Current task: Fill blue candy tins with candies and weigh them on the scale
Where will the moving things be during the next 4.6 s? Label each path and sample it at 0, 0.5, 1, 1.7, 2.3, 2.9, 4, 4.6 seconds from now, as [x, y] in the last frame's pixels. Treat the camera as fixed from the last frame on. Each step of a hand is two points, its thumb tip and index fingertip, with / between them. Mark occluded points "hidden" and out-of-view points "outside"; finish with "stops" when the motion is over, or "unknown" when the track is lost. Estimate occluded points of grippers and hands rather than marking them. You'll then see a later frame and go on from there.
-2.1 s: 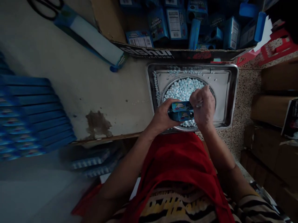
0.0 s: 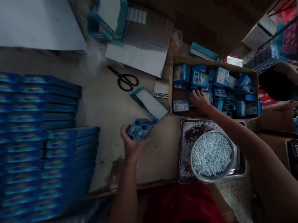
blue candy tin: [181, 106] [181, 106] [196, 115] [202, 149] [207, 152] [209, 163] [199, 171] [204, 167]
blue candy tin: hidden [213, 96] [227, 128] [213, 146] [215, 149] [206, 155] [199, 162] [203, 160]
left hand: [151, 137]/[125, 125] [189, 113]/[190, 103] [196, 114]/[200, 102] [198, 139]/[204, 139] [216, 165]/[206, 152] [217, 171]/[202, 155] [207, 177]/[194, 162] [204, 170]/[201, 158]
right hand: [194, 102]/[189, 97] [216, 103]/[218, 97] [227, 131]/[228, 122] [207, 158]/[214, 143] [221, 153]/[220, 149] [232, 194]/[223, 154] [211, 155]/[218, 145] [231, 154]/[220, 158]

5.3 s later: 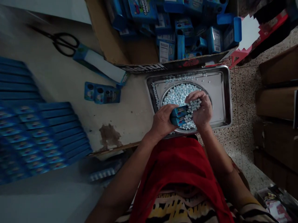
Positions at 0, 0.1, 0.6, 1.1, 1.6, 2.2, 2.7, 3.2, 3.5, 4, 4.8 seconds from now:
blue candy tin: [180, 120] [179, 118] [179, 118] [170, 120] [175, 119] [177, 117] [171, 119] [176, 118] [176, 115] [179, 118] [169, 118]
blue candy tin: [179, 111] [178, 110] [177, 109] [166, 112] [174, 111] [175, 109] [167, 110] [173, 110] [175, 108] [176, 110] [163, 111]
left hand: [179, 121]/[178, 108] [179, 120]/[177, 106] [183, 121]/[175, 105] [174, 123]/[164, 108] [176, 120]/[171, 108] [182, 121]/[172, 105] [175, 121]/[167, 107] [175, 120]/[169, 108] [181, 120]/[173, 107] [183, 118]/[173, 104] [175, 122]/[161, 107]
right hand: [205, 94]/[192, 101] [204, 96]/[191, 104] [199, 104]/[192, 101] [177, 106]/[179, 100] [195, 102]/[189, 110] [200, 104]/[189, 112] [180, 116]/[178, 106] [193, 102]/[191, 103] [197, 91]/[190, 96] [202, 95]/[191, 106] [187, 101]/[189, 101]

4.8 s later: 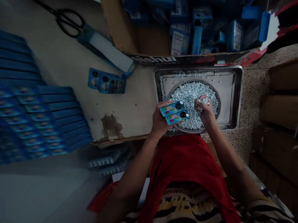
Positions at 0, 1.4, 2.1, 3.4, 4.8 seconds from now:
blue candy tin: [177, 117] [187, 110] [179, 119] [191, 114] [132, 96]
blue candy tin: [172, 108] [183, 101] [174, 111] [189, 106] [120, 92]
blue candy tin: hidden hidden hidden [203, 42] [197, 44]
left hand: [183, 122]/[170, 104] [193, 115]/[181, 97] [185, 122]/[173, 106] [195, 119]/[185, 104] [141, 95]/[120, 93]
right hand: [198, 102]/[200, 101] [219, 106]/[206, 112] [189, 108]/[190, 104] [222, 89]/[215, 103] [194, 30]/[208, 35]

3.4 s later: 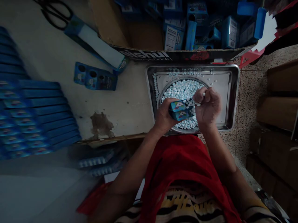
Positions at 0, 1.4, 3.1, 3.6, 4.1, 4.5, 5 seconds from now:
blue candy tin: [183, 114] [122, 94] [117, 93] stops
blue candy tin: [181, 105] [109, 89] [102, 91] stops
blue candy tin: hidden [172, 38] [156, 94] [167, 112] [151, 160] [168, 122] [171, 117]
blue candy tin: [191, 35] [190, 40] [173, 112] [180, 122] [157, 146] [164, 113] [166, 109]
left hand: [187, 119]/[177, 102] [132, 92]/[110, 90] [139, 96]/[160, 91] [187, 126]/[166, 114] [156, 147]/[153, 127] [172, 126]/[162, 111] [169, 120]/[162, 107]
right hand: [213, 86]/[207, 102] [186, 26]/[202, 32] [180, 106]/[181, 96] [197, 114]/[188, 106] [172, 131]/[168, 138] [189, 105]/[202, 99] [201, 101]/[194, 105]

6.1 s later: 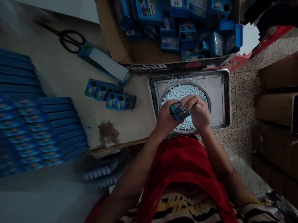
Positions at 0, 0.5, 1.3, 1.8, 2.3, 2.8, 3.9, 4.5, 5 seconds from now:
blue candy tin: [181, 115] [177, 121] [175, 119] [178, 120] [177, 118] [174, 121] [174, 116] [173, 122] [181, 119]
blue candy tin: [177, 107] [171, 113] [171, 112] [174, 113] [172, 112] [168, 114] [169, 109] [167, 115] [176, 112]
left hand: [182, 117]/[177, 101] [180, 123]/[170, 110] [178, 121]/[169, 110] [182, 120]/[173, 109] [178, 118]/[169, 106] [176, 122]/[166, 110] [180, 118]/[168, 104] [179, 124]/[167, 110] [182, 121]/[174, 109]
right hand: [196, 104]/[188, 111] [189, 98]/[189, 97] [191, 105]/[187, 110] [189, 102]/[183, 111] [184, 115]/[185, 104] [194, 100]/[194, 102] [192, 113]/[184, 119] [180, 106]/[182, 102] [199, 101]/[193, 109]

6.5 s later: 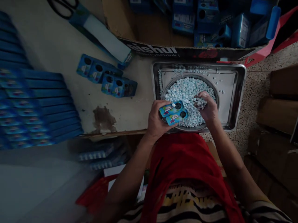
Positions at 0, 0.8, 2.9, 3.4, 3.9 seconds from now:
blue candy tin: [177, 117] [182, 116] hidden hidden [96, 107]
blue candy tin: [171, 108] [177, 108] hidden hidden [76, 109]
blue candy tin: hidden hidden outside outside [159, 89]
blue candy tin: hidden hidden [204, 17] [192, 39] [185, 110]
left hand: [179, 120]/[171, 104] [186, 120]/[176, 105] outside outside [152, 88]/[160, 82]
right hand: [199, 94]/[198, 98] [201, 95]/[199, 100] [202, 27]/outside [189, 56]/[205, 6] [185, 108]/[194, 101]

